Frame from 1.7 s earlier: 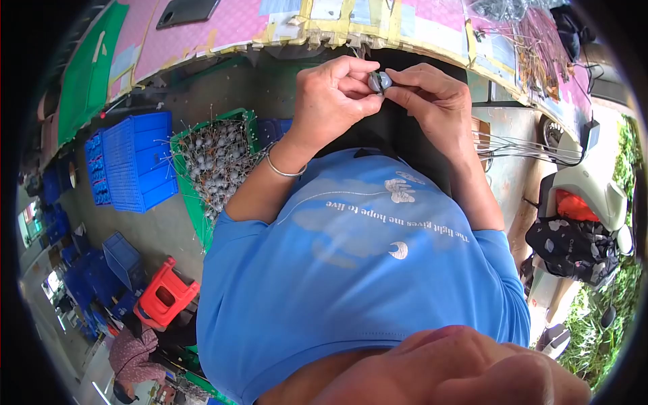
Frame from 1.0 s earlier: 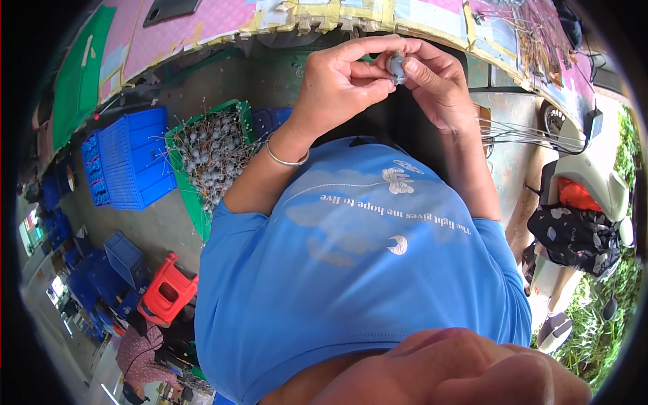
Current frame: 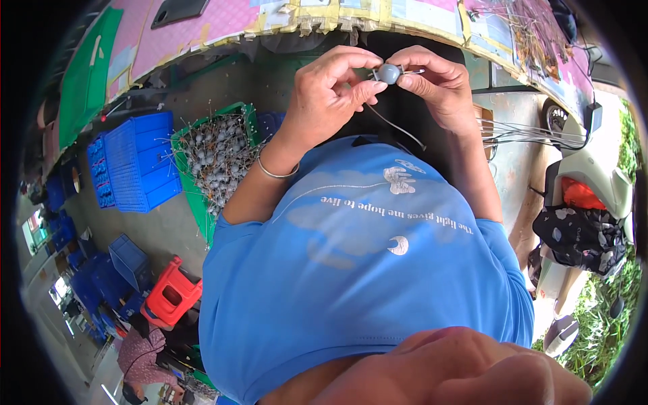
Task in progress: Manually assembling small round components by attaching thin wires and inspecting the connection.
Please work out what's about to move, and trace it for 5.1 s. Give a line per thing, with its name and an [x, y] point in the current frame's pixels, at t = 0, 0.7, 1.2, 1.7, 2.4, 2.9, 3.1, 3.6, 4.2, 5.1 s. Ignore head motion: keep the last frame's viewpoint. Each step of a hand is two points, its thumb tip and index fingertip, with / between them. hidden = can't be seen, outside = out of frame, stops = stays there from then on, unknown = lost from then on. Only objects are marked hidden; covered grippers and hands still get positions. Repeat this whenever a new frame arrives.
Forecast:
grey round component with wire: [388, 74] [224, 149] hidden hidden hidden hidden hidden hidden hidden hidden
grey round plastic housing: hidden hidden hidden hidden [362, 37] [371, 45] [373, 47] [402, 76] [395, 73] [403, 83]
thin wire with orange tab: hidden hidden hidden outside [409, 43] [387, 71] [377, 70] [436, 112] [437, 121] [410, 109]
left hand: [382, 85]/[379, 68] [223, 156]/[221, 143] outside outside [373, 44]/[368, 28] [369, 44]/[376, 33] [362, 40]/[376, 35] [394, 66]/[404, 61] [396, 87]/[400, 56] [408, 103]/[406, 78]
right hand: [401, 80]/[394, 66] [417, 40]/[412, 31] [480, 19]/[475, 9] [465, 22]/[468, 19] [413, 50]/[412, 43] [396, 74]/[395, 68] [391, 87]/[389, 79] [417, 49]/[403, 50] [397, 53]/[387, 49] outside

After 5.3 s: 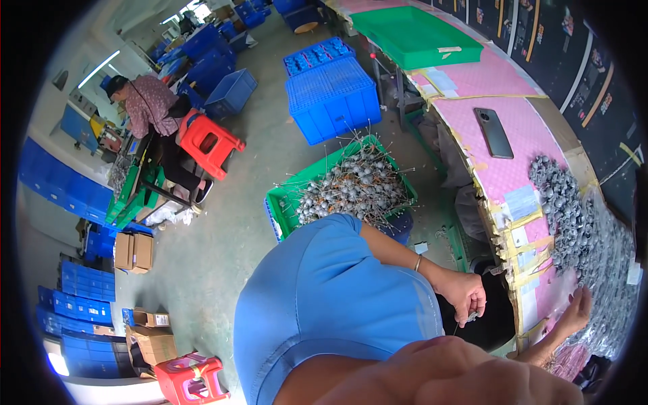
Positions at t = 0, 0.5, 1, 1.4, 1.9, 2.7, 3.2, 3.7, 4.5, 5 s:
grey round plastic housing: [472, 316] [477, 302] [489, 288] [491, 293] [485, 287] [500, 295] [483, 307] [476, 300] hidden hidden
thin wire with orange tab: [457, 328] [462, 326] [472, 327] hidden hidden [479, 311] [489, 322] [476, 315] hidden hidden
grey domed plastic cap: hidden hidden hidden [497, 297] [486, 290] [501, 297] [484, 308] [477, 301] hidden hidden
left hand: [460, 326]/[476, 317] [468, 311]/[482, 301] [480, 302]/[495, 285] [482, 302]/[500, 287] [477, 290]/[494, 285] [491, 303]/[503, 288] [477, 308]/[484, 299] [469, 299]/[477, 292] [467, 201]/[478, 192] [546, 232]/[553, 229]
right hand: [580, 290]/[583, 285] [544, 301]/[547, 298] [526, 302]/[534, 297] [491, 307]/[501, 297] [482, 297]/[488, 290] [505, 303]/[508, 292] [480, 316]/[489, 307] [488, 313]/[487, 303] [540, 329]/[543, 333] [539, 322]/[535, 318]

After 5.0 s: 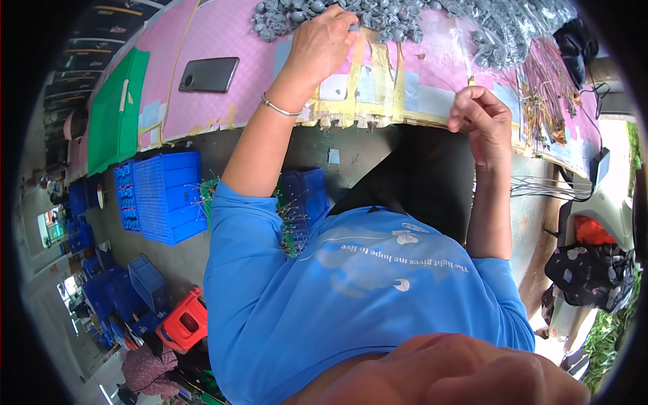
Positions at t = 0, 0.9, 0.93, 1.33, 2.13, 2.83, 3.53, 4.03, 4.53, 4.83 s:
grey round plastic housing: hidden [386, 128] [387, 131] [389, 149] [406, 168] [400, 183] [396, 183] [379, 157] [384, 166] [393, 153]
thin wire with orange tab: [467, 66] [400, 148] [401, 150] [417, 186] [439, 184] [430, 184] [426, 193] [394, 156] [360, 138] [379, 133]
grey domed plastic cap: hidden hidden hidden hidden hidden hidden [442, 28] [397, 135] [390, 164] [396, 152]
left hand: [352, 33]/[354, 21] [384, 137]/[387, 114] [384, 137]/[387, 114] [378, 143]/[393, 130] [401, 181]/[408, 156] [397, 198]/[403, 170] [394, 199]/[401, 172] [384, 174]/[380, 140] [385, 173]/[386, 148] [391, 166]/[393, 139]
right hand: [468, 95]/[459, 96] [419, 139]/[406, 144] [418, 141]/[405, 146] [404, 163]/[399, 155] [414, 143]/[400, 137] [435, 4]/[440, 7] [443, 31]/[444, 26] [406, 144]/[403, 125] [396, 171]/[392, 159] [409, 158]/[403, 146]

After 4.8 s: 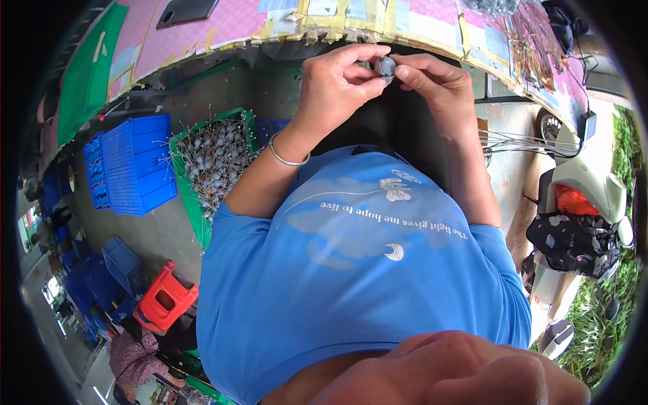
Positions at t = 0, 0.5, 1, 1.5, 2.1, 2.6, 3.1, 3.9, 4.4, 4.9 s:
grey round plastic housing: [385, 67] [402, 60] [397, 71] [367, 93] hidden hidden hidden hidden hidden hidden
thin wire with orange tab: [370, 46] [403, 41] [408, 97] [385, 83] hidden hidden hidden hidden hidden hidden
grey domed plastic cap: [388, 66] [404, 59] [399, 71] [369, 92] hidden hidden hidden hidden hidden hidden
grey round plastic housing: hidden hidden hidden hidden hidden hidden outside [389, 71] [396, 81] [397, 75]
thin wire with orange tab: hidden hidden hidden hidden hidden hidden hidden [511, 44] [416, 64] [409, 93]
left hand: [382, 83]/[385, 53] [409, 82]/[403, 44] [389, 84]/[381, 71] [363, 105]/[361, 92] [201, 170]/[191, 157] outside outside [402, 82]/[401, 66] [401, 90]/[403, 71] [392, 84]/[401, 62]
right hand: [402, 71]/[395, 61] [414, 57]/[396, 48] [421, 65]/[409, 56] [383, 91]/[372, 82] [360, 98]/[343, 84] [480, 73]/[474, 58] [526, 50]/[532, 46] [504, 58]/[507, 56] [427, 66]/[427, 68] [416, 93]/[417, 90]

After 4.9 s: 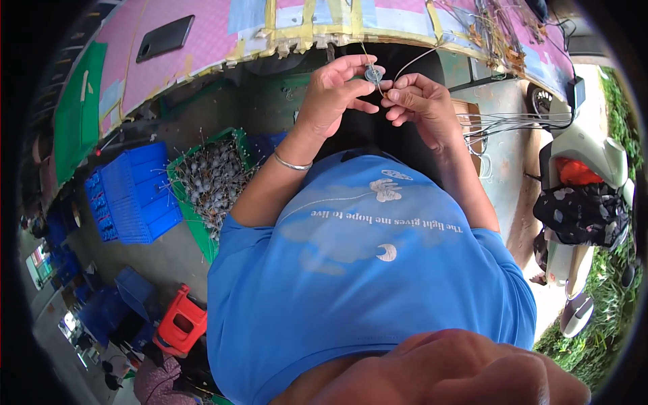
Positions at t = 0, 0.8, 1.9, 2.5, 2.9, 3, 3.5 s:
grey round plastic housing: [374, 74] [365, 81] [382, 84] [381, 98] [369, 98] [364, 100] [374, 119]
thin wire with orange tab: [389, 89] [379, 104] [419, 114] [422, 99] [409, 114] [404, 119] [408, 141]
left hand: [370, 84]/[376, 60] [357, 77]/[365, 68] [381, 95]/[383, 69] [381, 114]/[383, 85] [370, 113]/[373, 88] [367, 114]/[369, 89] [374, 135]/[376, 108]
right hand: [395, 88]/[396, 85] [386, 103]/[387, 97] [382, 62]/[377, 63] outside outside outside outside

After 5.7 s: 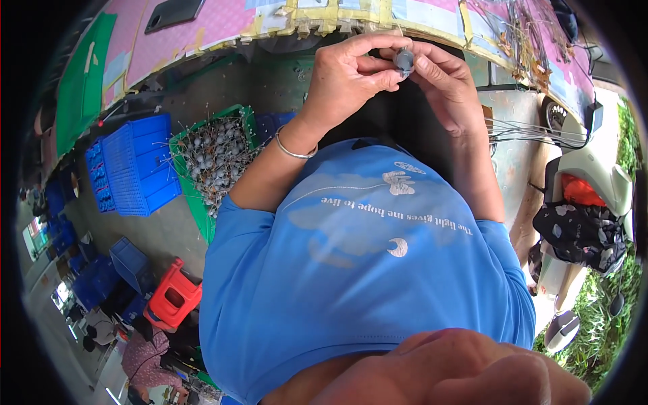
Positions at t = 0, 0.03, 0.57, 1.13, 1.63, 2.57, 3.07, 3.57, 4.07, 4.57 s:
grey round plastic housing: [403, 62] [404, 63] [392, 57] [383, 83] [353, 100] hidden hidden hidden hidden hidden
thin wire with orange tab: [398, 30] [399, 29] [412, 38] [401, 102] [368, 94] hidden hidden hidden hidden hidden
grey domed plastic cap: [406, 60] [407, 61] [394, 56] [386, 82] [355, 100] hidden hidden hidden hidden hidden
grey round plastic housing: outside outside outside outside outside outside outside outside outside [403, 31]
thin wire with orange tab: hidden hidden hidden hidden hidden hidden hidden [570, 49] [454, 21] [421, 51]
left hand: [398, 75]/[402, 43] [400, 76]/[403, 43] [394, 74]/[386, 49] [376, 95]/[378, 73] [339, 113]/[340, 93] [336, 13]/outside outside outside outside [400, 36]/[404, 20]
right hand: [419, 58]/[402, 47] [419, 58]/[400, 46] [414, 52]/[405, 45] [414, 67]/[406, 69] [379, 95]/[369, 86] [539, 29]/[545, 27] [557, 54]/[558, 54] [585, 54]/[582, 48] [452, 32]/[453, 29] [431, 59]/[432, 53]

